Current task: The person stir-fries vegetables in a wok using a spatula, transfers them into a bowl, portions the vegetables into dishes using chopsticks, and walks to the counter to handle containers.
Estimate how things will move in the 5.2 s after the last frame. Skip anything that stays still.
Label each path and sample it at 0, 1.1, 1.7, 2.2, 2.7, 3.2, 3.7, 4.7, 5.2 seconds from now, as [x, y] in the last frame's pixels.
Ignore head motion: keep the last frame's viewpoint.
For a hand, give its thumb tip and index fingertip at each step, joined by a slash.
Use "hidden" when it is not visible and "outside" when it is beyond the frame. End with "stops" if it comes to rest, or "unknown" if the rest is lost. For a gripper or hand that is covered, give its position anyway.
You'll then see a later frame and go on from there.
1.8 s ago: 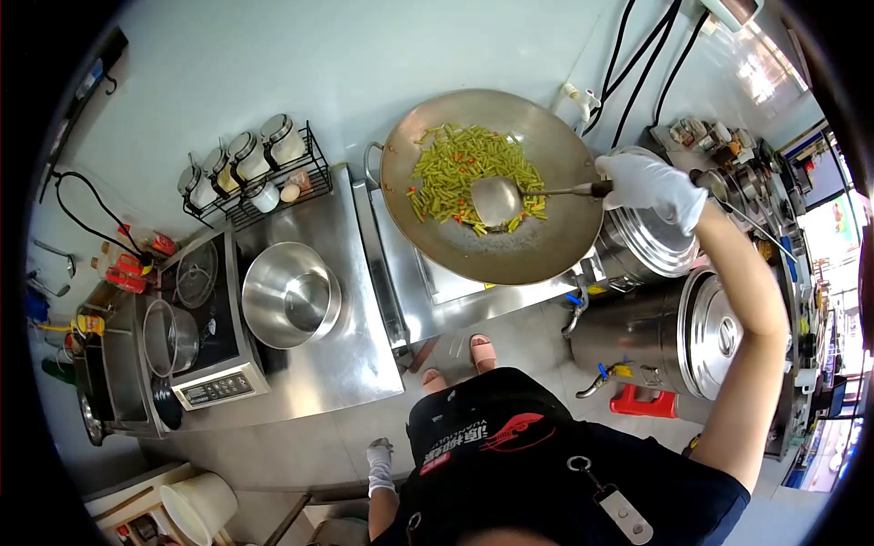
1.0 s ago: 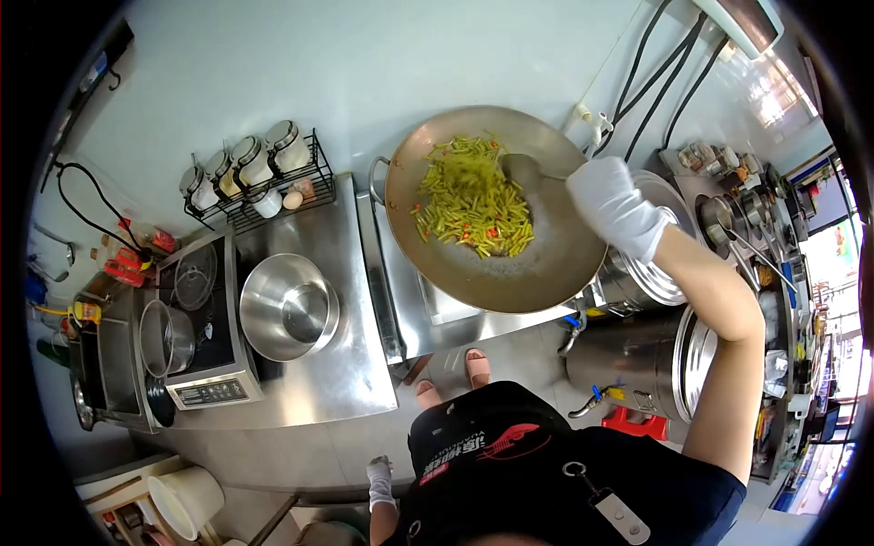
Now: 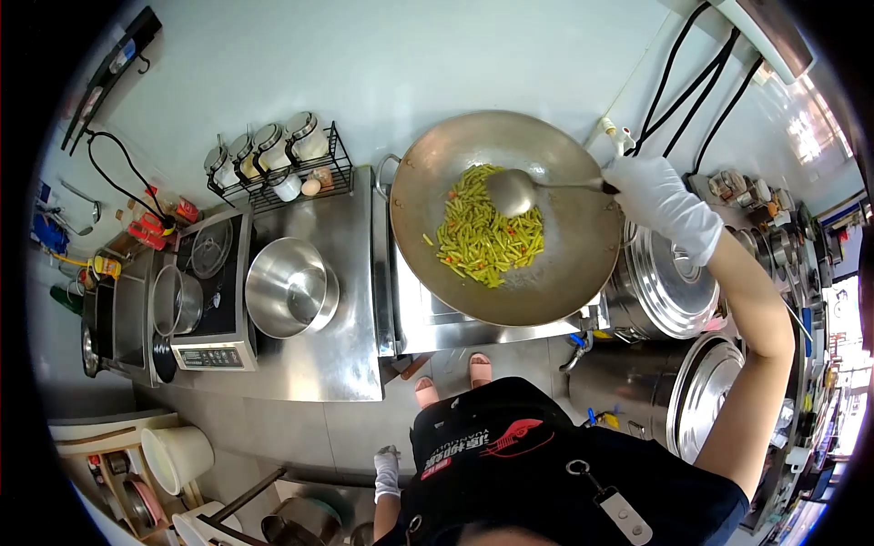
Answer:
metal spatula with wooden handle: [549, 188] [539, 291] [523, 208] [533, 177] [556, 228] [562, 217] [543, 201] [504, 226] [582, 206]
chopped green beans with red chili: [489, 229] [471, 221] [474, 214] [486, 211] [480, 217] [473, 212] [478, 210] [491, 209] [493, 211]
left hand: [393, 444]/[395, 445] [353, 430]/[355, 431] [343, 443]/[346, 447] [353, 441]/[357, 443] [368, 427]/[370, 427] [367, 437]/[369, 438] [369, 441]/[371, 442] [371, 445]/[375, 449] [374, 431]/[375, 431]
right hand: [627, 193]/[621, 182] [593, 273]/[610, 279] [570, 237]/[575, 236] [572, 196]/[579, 192] [582, 220]/[594, 218] [613, 215]/[616, 218] [557, 206]/[566, 203] [535, 234]/[532, 253] [627, 213]/[632, 210]

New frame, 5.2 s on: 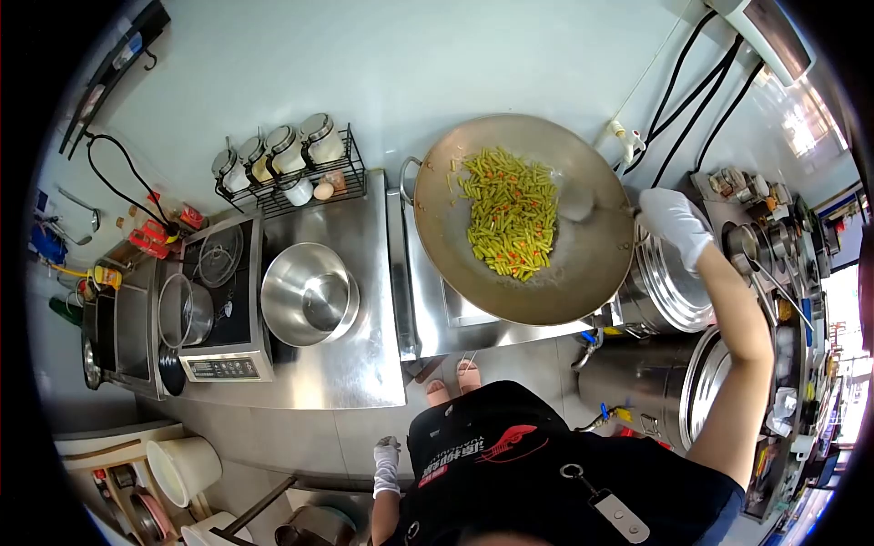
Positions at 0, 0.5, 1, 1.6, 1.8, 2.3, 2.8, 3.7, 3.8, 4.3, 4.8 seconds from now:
metal spatula with wooden handle: [601, 207] [541, 186] [592, 246] [566, 256] [563, 258] [572, 269] stops
glass seasoning jar with hinged metal lid: [231, 169] [231, 169] [231, 169] [231, 169] [231, 169] [231, 169] [231, 169] [216, 167] [221, 175] [344, 236] [398, 243]
small metal seasoning spoon: [228, 145] [228, 145] [228, 145] [228, 145] [228, 145] [228, 145] [228, 145] [219, 147] [227, 150] [336, 245] [417, 256]
left hand: [393, 436]/[395, 436] [398, 456]/[401, 458] [398, 438]/[400, 440] [364, 432]/[364, 431] [274, 378]/[278, 365] [236, 234]/[243, 226] [217, 184]/[221, 188] [197, 187]/[207, 193] [200, 197]/[210, 202] [314, 268]/[319, 272] [374, 277]/[370, 276]
right hand: [645, 214]/[649, 211] [574, 188]/[566, 176] [656, 287]/[635, 256] [605, 311]/[594, 277] [597, 319]/[597, 283] [452, 359]/[464, 365] [407, 371]/[410, 372] [333, 313]/[335, 293] [309, 271]/[317, 239] [355, 261]/[349, 246] [434, 264]/[431, 257]

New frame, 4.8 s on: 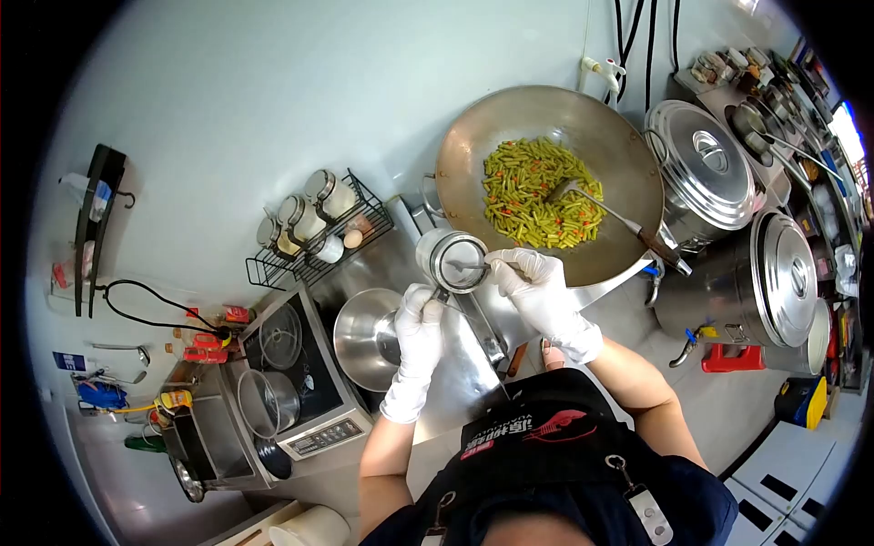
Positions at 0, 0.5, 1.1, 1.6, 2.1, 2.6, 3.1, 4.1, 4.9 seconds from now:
metal spatula with wooden handle: [620, 218] [620, 218] [620, 218] [620, 218] [620, 218] [620, 218] [620, 218] [606, 212] [591, 169]
glass seasoning jar with hinged metal lid: [451, 259] [453, 250] [417, 261] [419, 262] [421, 268] [422, 267] [412, 262] [242, 262] [258, 257]
small metal seasoning spoon: [475, 265] [507, 237] [589, 134] [563, 144] [440, 271] [469, 244] [550, 172] [228, 246] hidden
left hand: [442, 300]/[438, 300] [438, 286]/[440, 284] [404, 298]/[409, 302] [404, 303]/[407, 300] [418, 311]/[417, 311] [412, 303]/[413, 302] [393, 298]/[403, 300] [231, 274]/[246, 278] [241, 322]/[242, 311]
right hand: [495, 266]/[488, 259] [542, 225]/[530, 227] [622, 130]/[614, 130] [592, 142]/[581, 136] [458, 274]/[451, 267] [503, 223]/[492, 229] [573, 171]/[567, 161] [636, 249]/[648, 219] [642, 186]/[643, 185]

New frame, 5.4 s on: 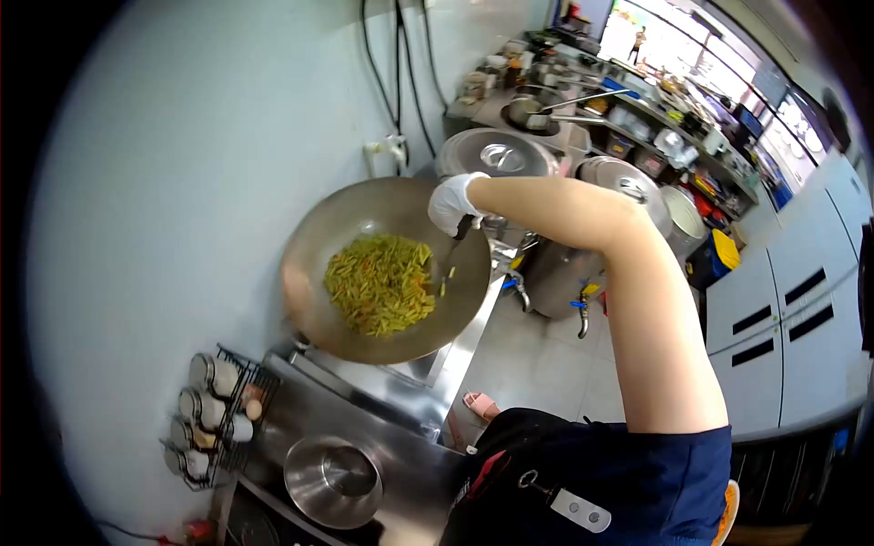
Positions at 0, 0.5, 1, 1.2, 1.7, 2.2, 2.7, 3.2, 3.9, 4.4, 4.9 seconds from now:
metal spatula with wooden handle: [407, 246] [416, 244] [379, 248] [406, 239] [361, 241] [402, 245] [449, 275] [374, 257] [388, 280] [422, 206] [377, 228]
chopped green beans with red chili: [368, 287] [361, 284] [364, 278] [359, 285] [371, 288] [367, 288] [359, 289] [359, 280] [369, 271] [375, 268] [375, 276]

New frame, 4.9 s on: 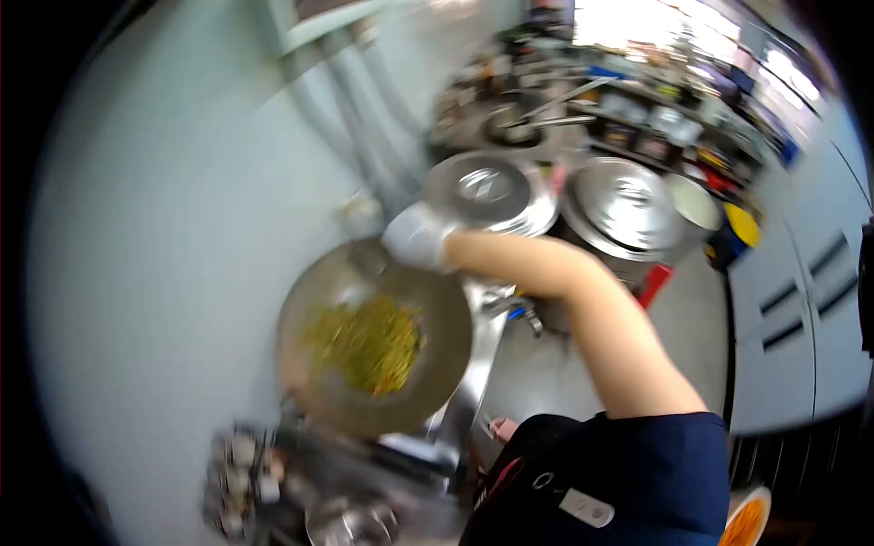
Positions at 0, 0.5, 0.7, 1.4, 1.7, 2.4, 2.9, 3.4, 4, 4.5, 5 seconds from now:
metal spatula with wooden handle: [348, 309] [317, 333] [361, 320] [402, 351] [420, 348] [434, 359] [434, 359] [393, 308] [402, 321] [409, 330] [378, 322]

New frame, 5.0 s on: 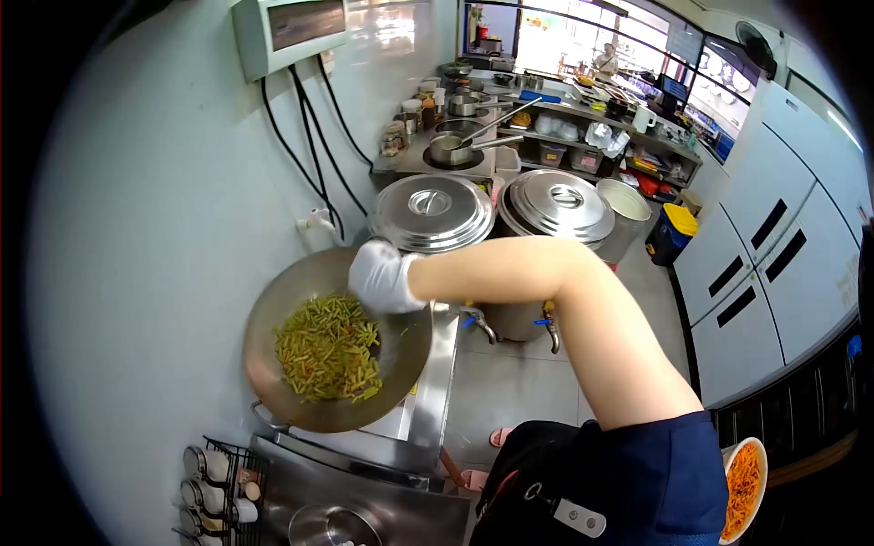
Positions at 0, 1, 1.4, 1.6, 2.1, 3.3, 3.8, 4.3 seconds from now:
metal spatula with wooden handle: [342, 320] [289, 308] [348, 286] [398, 300] [343, 319] [362, 277] [326, 326] [381, 340]
chopped green beans with red chili: [328, 349] [332, 357] [341, 362] [343, 357] [329, 361] [328, 349] [338, 360] [344, 360]
left hand: outside/[346, 545] outside outside/[365, 538] outside/[366, 544] outside outside outside/[386, 544] outside
right hand: [395, 285]/[389, 280] [313, 278]/[304, 280] [374, 255]/[372, 249] [395, 274]/[397, 266] [365, 298]/[369, 294] [370, 254]/[372, 251] [359, 300]/[337, 304] [423, 314]/[398, 313]

